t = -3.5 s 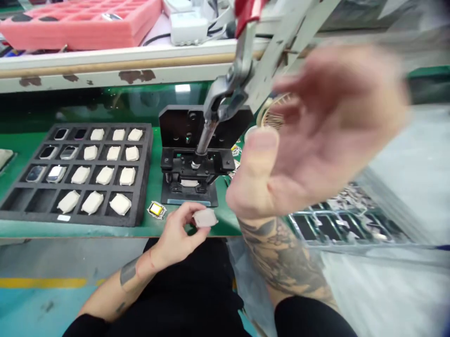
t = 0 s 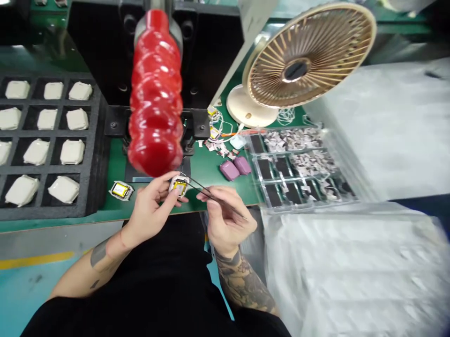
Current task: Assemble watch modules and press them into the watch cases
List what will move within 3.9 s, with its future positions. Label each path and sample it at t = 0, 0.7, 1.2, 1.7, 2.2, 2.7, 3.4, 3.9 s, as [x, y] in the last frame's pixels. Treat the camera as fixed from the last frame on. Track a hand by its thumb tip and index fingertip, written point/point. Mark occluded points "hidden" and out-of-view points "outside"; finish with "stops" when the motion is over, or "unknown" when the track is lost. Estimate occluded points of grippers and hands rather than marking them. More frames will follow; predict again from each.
black tweezers: [214, 198] [236, 204] [439, 243] [209, 176] [201, 172] stops
watch case with module: [179, 186] [175, 185] [173, 186] [175, 189] [177, 191] [178, 190] [180, 197] [177, 197]
left hand: [180, 190]/[180, 173] [177, 190]/[177, 168] [176, 183]/[175, 170] [178, 191]/[174, 171] [178, 191]/[175, 170] [179, 193]/[174, 183] [187, 201]/[189, 197] [185, 198]/[181, 203]
right hand: [209, 198]/[213, 191] [225, 201]/[224, 195] outside/[411, 221] [206, 191]/[204, 181] [296, 145]/[282, 141] [306, 134]/[295, 128] [187, 194]/[183, 192] [179, 207]/[173, 194]

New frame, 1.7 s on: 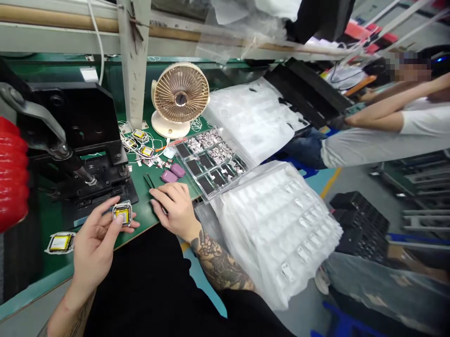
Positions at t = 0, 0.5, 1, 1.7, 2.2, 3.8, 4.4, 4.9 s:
watch case with module: [122, 214] [126, 216] [126, 214] [130, 219] [129, 220] hidden [129, 208] [132, 211]
white watch back cover: hidden hidden hidden hidden hidden [280, 226] [116, 241] [135, 209]
left hand: [124, 215]/[119, 198] [124, 216]/[120, 197] [126, 217]/[121, 210] [137, 221]/[138, 217] [134, 219]/[133, 226] unknown
right hand: [153, 205]/[149, 196] [205, 147]/[197, 146] [204, 140]/[197, 137] [133, 215]/[126, 215] [131, 230]/[121, 220] [276, 229]/[273, 224] [125, 239]/[94, 241] [137, 214]/[123, 210]

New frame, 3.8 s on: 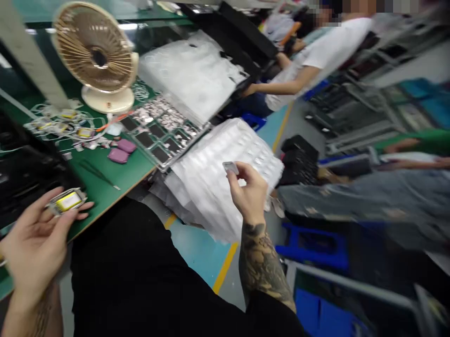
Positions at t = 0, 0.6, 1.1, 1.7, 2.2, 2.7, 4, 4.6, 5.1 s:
watch case with module: hidden hidden hidden hidden hidden [1, 189] outside [45, 218] [50, 220]
watch case with module: hidden [85, 193] [86, 194] [89, 197] [86, 194] [74, 212] [71, 181] [6, 192] hidden
white watch back cover: [231, 168] [69, 228] [87, 192] [88, 196] [85, 193] [73, 212] [70, 180] [6, 192] hidden
right hand: [227, 172]/[225, 169] [76, 223]/[23, 234] [84, 195]/[57, 194] [79, 197]/[75, 196] [24, 175]/[2, 148] unknown

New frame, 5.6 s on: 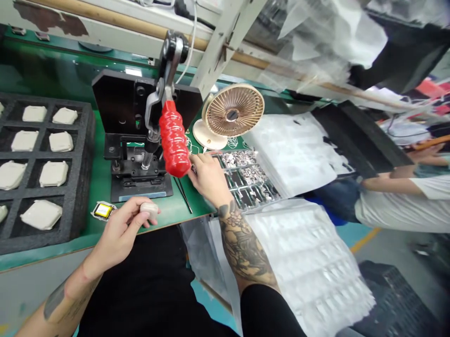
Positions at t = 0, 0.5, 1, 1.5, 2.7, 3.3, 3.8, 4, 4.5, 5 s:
watch case with module: [148, 210] [144, 207] [138, 205] [140, 207] [146, 206] [144, 208] stops
left hand: [148, 211]/[153, 207] [142, 206]/[146, 202] [135, 204]/[139, 200] [136, 207]/[140, 201] [144, 207]/[143, 206] [142, 210]/[148, 204] [149, 216]/[146, 199] [149, 216]/[145, 200] [143, 210]/[144, 193] [147, 212]/[144, 203]
right hand: [189, 167]/[187, 161] [185, 168]/[182, 166] [187, 172]/[180, 169] [192, 178]/[186, 180] [158, 201]/[156, 203] [154, 208]/[157, 209] [192, 179]/[190, 181] [204, 174]/[198, 172] [243, 164]/[235, 160] [237, 159]/[231, 159]

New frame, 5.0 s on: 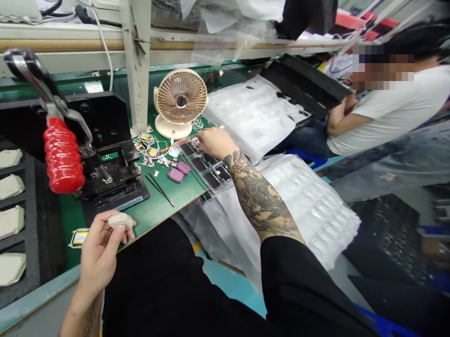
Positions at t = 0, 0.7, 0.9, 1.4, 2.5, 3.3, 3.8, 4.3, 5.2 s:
black tweezers: [160, 189] [160, 189] [160, 189] [160, 189] [160, 189] [160, 189] [169, 189] [169, 189] [157, 202]
watch case with module: [121, 222] [124, 224] [124, 225] [120, 221] [108, 222] outside outside stops
watch case with module: outside outside outside outside outside outside outside [69, 247] [126, 213]
left hand: [123, 223]/[119, 216] [127, 225]/[123, 220] [128, 226]/[124, 220] [125, 223]/[123, 217] [125, 224]/[118, 204] outside outside [61, 253]/[49, 227] [132, 215]/[130, 199]
right hand: [203, 141]/[199, 143] [215, 147]/[208, 141] [213, 147]/[205, 147] [188, 173]/[186, 167] [142, 206]/[130, 192] unknown

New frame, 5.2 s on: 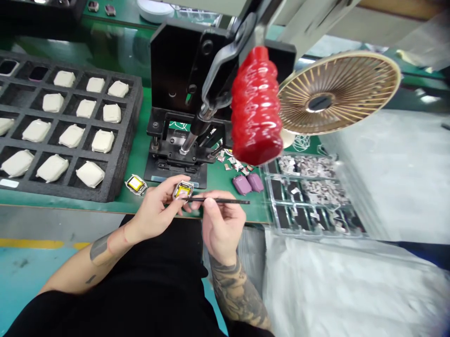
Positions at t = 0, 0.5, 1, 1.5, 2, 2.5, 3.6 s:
black tweezers: [217, 200] [235, 205] outside [217, 187] stops
watch case with module: [184, 191] [186, 187] [185, 193] [189, 197] [189, 198] [192, 201] [196, 202]
left hand: [189, 197]/[191, 180] [182, 185]/[185, 173] [187, 194]/[185, 179] [191, 200]/[188, 189] [188, 200]/[182, 190] [193, 205]/[194, 201] [195, 205]/[199, 204]
right hand: [205, 202]/[204, 199] [221, 203]/[221, 201] outside [253, 201]/[256, 189] [312, 196]/[305, 194] [297, 195]/[290, 191] [211, 201]/[206, 200]

